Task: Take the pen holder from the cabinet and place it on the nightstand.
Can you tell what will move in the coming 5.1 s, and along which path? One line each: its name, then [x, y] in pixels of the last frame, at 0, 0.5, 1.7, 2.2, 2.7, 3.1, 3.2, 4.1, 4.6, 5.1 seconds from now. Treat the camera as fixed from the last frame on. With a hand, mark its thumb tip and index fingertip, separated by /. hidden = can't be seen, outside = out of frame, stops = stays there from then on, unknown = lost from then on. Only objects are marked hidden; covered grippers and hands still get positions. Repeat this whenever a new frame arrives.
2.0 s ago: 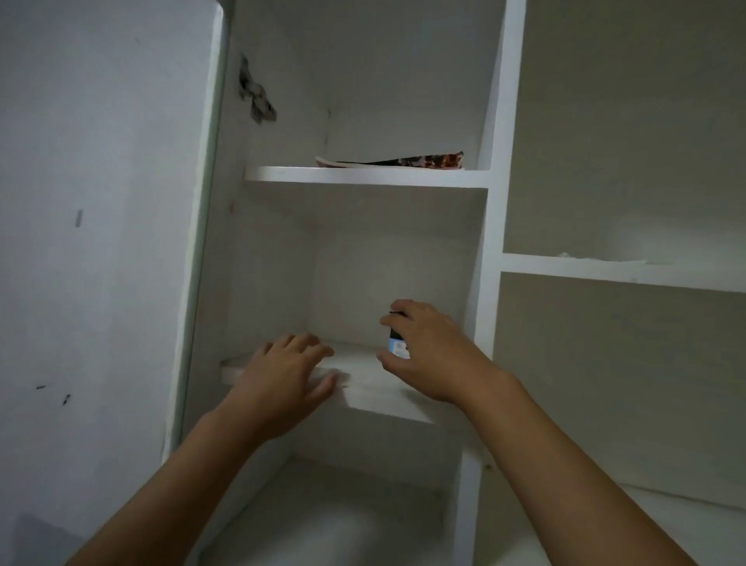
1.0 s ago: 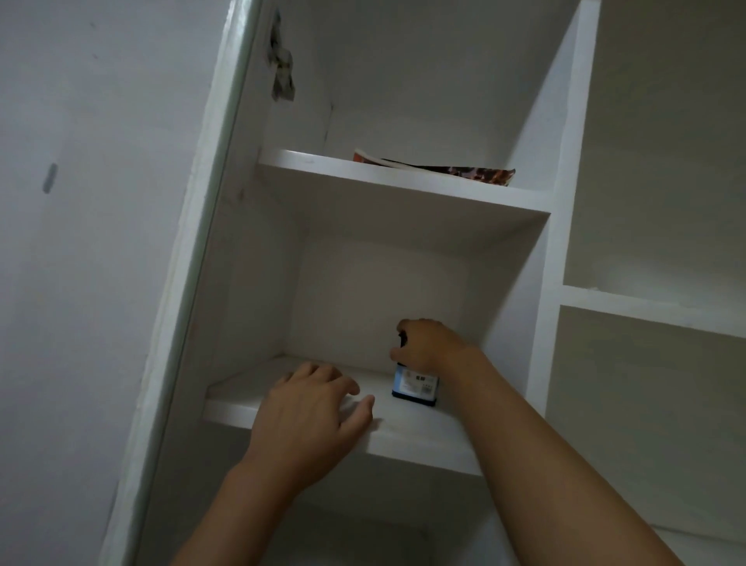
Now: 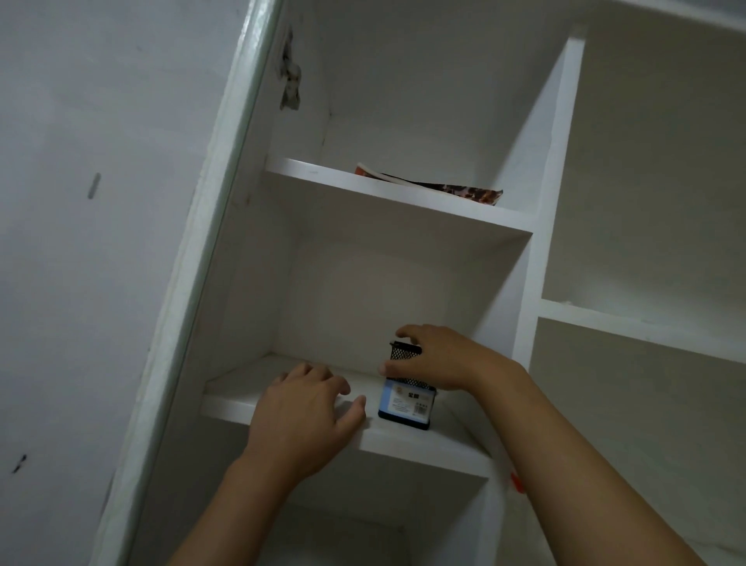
black mesh pen holder: [409, 386] [415, 388] outside hidden hidden hidden hidden hidden hidden hidden
left hand: [363, 395]/[347, 386] [361, 394]/[349, 389] outside unknown
right hand: [382, 366]/[395, 331] [400, 375]/[409, 338] outside unknown

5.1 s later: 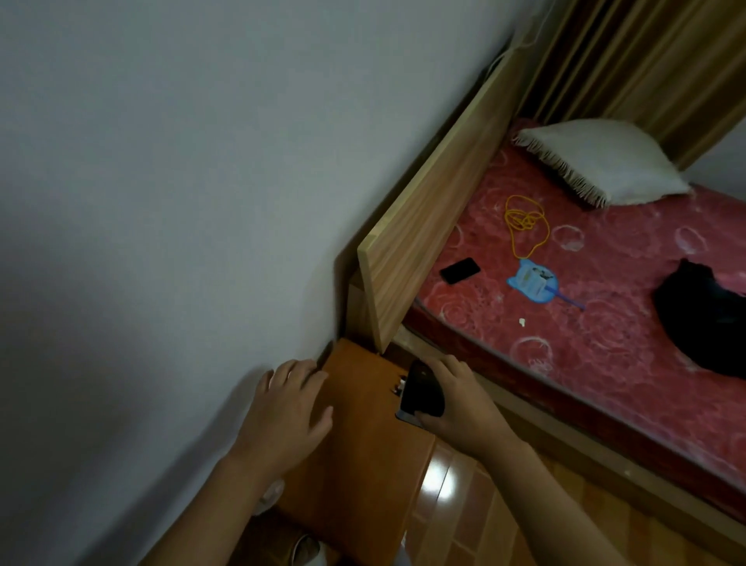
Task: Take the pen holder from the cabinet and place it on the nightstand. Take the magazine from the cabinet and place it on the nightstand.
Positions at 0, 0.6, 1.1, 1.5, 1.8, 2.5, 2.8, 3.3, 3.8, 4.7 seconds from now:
black mesh pen holder: [420, 393] [385, 354] [382, 360] [384, 360] [392, 356] hidden hidden hidden hidden hidden
left hand: [331, 405]/[327, 376] [353, 382]/[348, 362] [351, 391]/[346, 373] [357, 384]/[350, 365] [370, 378]/[366, 355] [470, 413]/[468, 368] [735, 557]/[727, 481] unknown
right hand: [411, 412]/[422, 354] [380, 376]/[386, 339] [379, 382]/[386, 346] [381, 387]/[392, 342] [405, 396]/[420, 351] [528, 498]/[578, 442] outside unknown

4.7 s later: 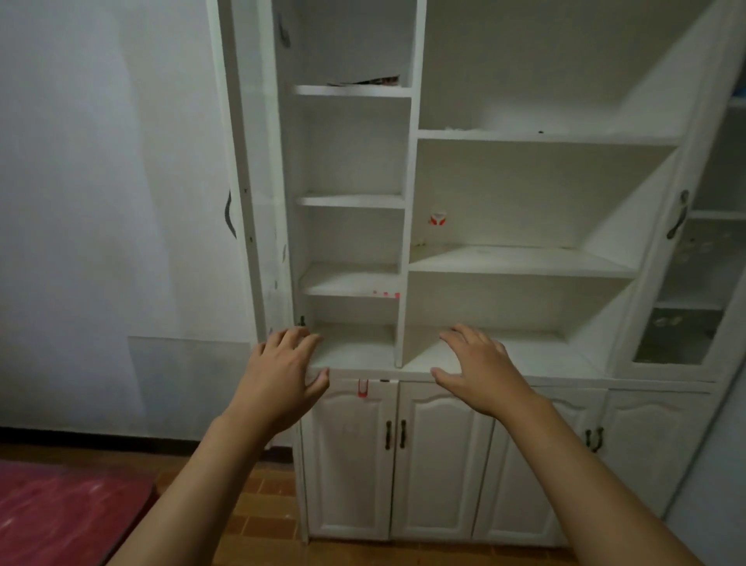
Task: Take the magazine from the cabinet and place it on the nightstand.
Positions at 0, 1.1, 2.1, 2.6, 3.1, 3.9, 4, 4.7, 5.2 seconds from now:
magazine with red Chinese title: [367, 82] [367, 82] [367, 82] [366, 86] [365, 90] [356, 80] [356, 79] [357, 88] [371, 106]
left hand: [331, 366]/[320, 332] [349, 192]/[343, 171] [352, 101]/[345, 81] [350, 96]/[341, 92] [337, 96]/[336, 94] [343, 99]/[335, 98] [343, 102]/[335, 98] [342, 103]/[332, 91] [350, 123]/[341, 109]
right hand: [433, 367]/[441, 331] [401, 179]/[401, 157] [377, 88]/[383, 88] [379, 88]/[389, 96] [380, 90]/[387, 94] [369, 87]/[377, 75] [367, 90]/[379, 73] [368, 106]/[383, 68] [381, 125]/[398, 90]

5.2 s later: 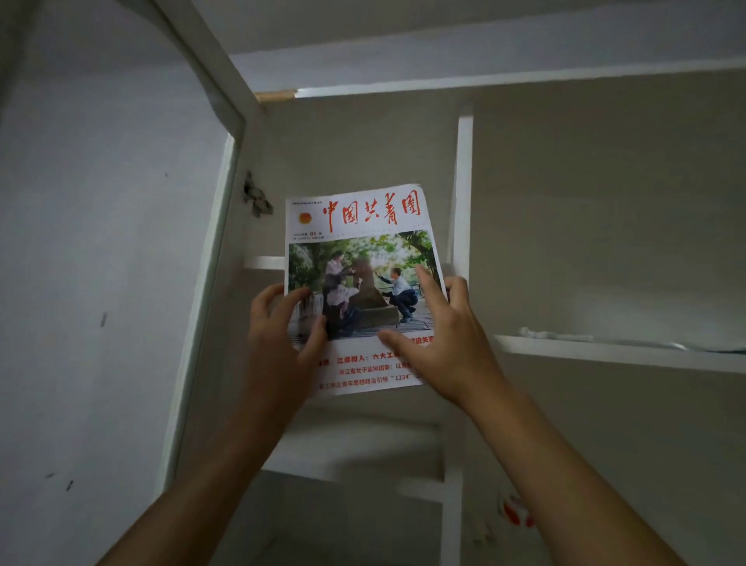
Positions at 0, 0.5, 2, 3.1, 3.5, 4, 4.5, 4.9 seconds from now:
magazine with red Chinese title: [362, 289] [344, 481] hidden hidden hidden hidden hidden hidden
left hand: [320, 319]/[307, 293] [289, 526]/[278, 484] unknown
right hand: [385, 327]/[423, 264] [377, 533]/[406, 443] unknown

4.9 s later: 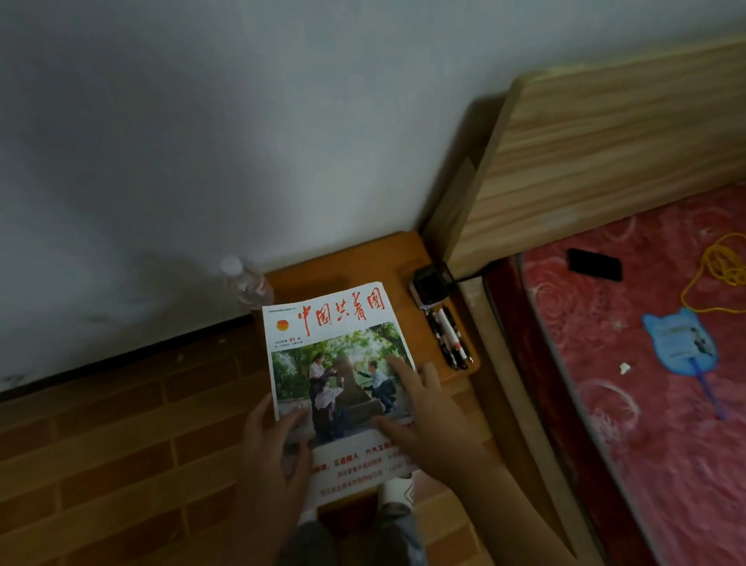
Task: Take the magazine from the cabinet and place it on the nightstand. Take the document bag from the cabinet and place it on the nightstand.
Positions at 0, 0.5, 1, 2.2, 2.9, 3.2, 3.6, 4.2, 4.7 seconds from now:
magazine with red Chinese title: [340, 387] [362, 351] [368, 344] [382, 336] [385, 337] [385, 337] [385, 337] hidden hidden
left hand: [310, 439]/[305, 408] [345, 396]/[345, 378] [349, 403]/[348, 373] [365, 389]/[364, 362] [332, 383]/[314, 356] [231, 456]/[203, 414] outside unknown
right hand: [374, 415]/[392, 353] [388, 369]/[399, 333] [378, 385]/[380, 352] [393, 377]/[396, 344] [394, 370]/[396, 321] [361, 408]/[361, 342] outside unknown

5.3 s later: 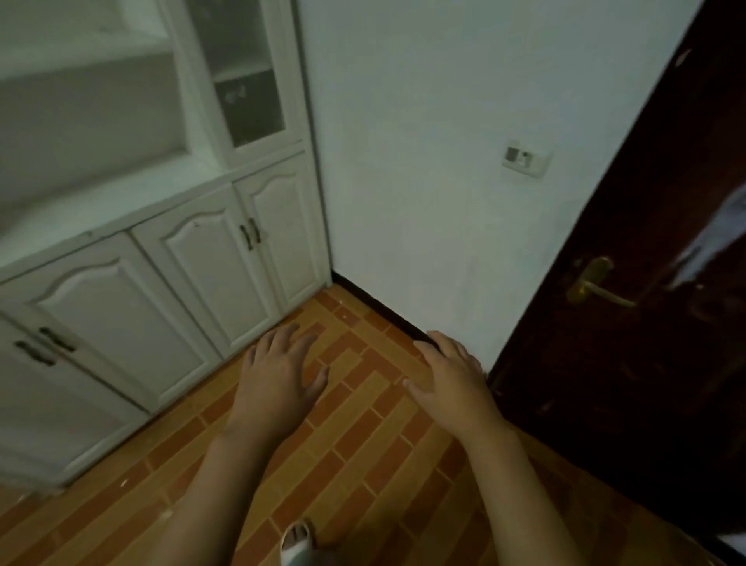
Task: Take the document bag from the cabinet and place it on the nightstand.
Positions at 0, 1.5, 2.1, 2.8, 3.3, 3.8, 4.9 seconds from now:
white glass-panel cabinet door: [233, 64] [233, 64] [233, 64] [233, 64] outside stops
left hand: [328, 366]/[316, 333] [127, 88]/[121, 78] [151, 25]/[146, 16] [164, 16]/[155, 1] [170, 28]/[156, 2] [168, 24]/outside [175, 20]/outside
right hand: [404, 375]/[417, 336] [180, 79]/[177, 55] [163, 2]/outside outside outside outside outside

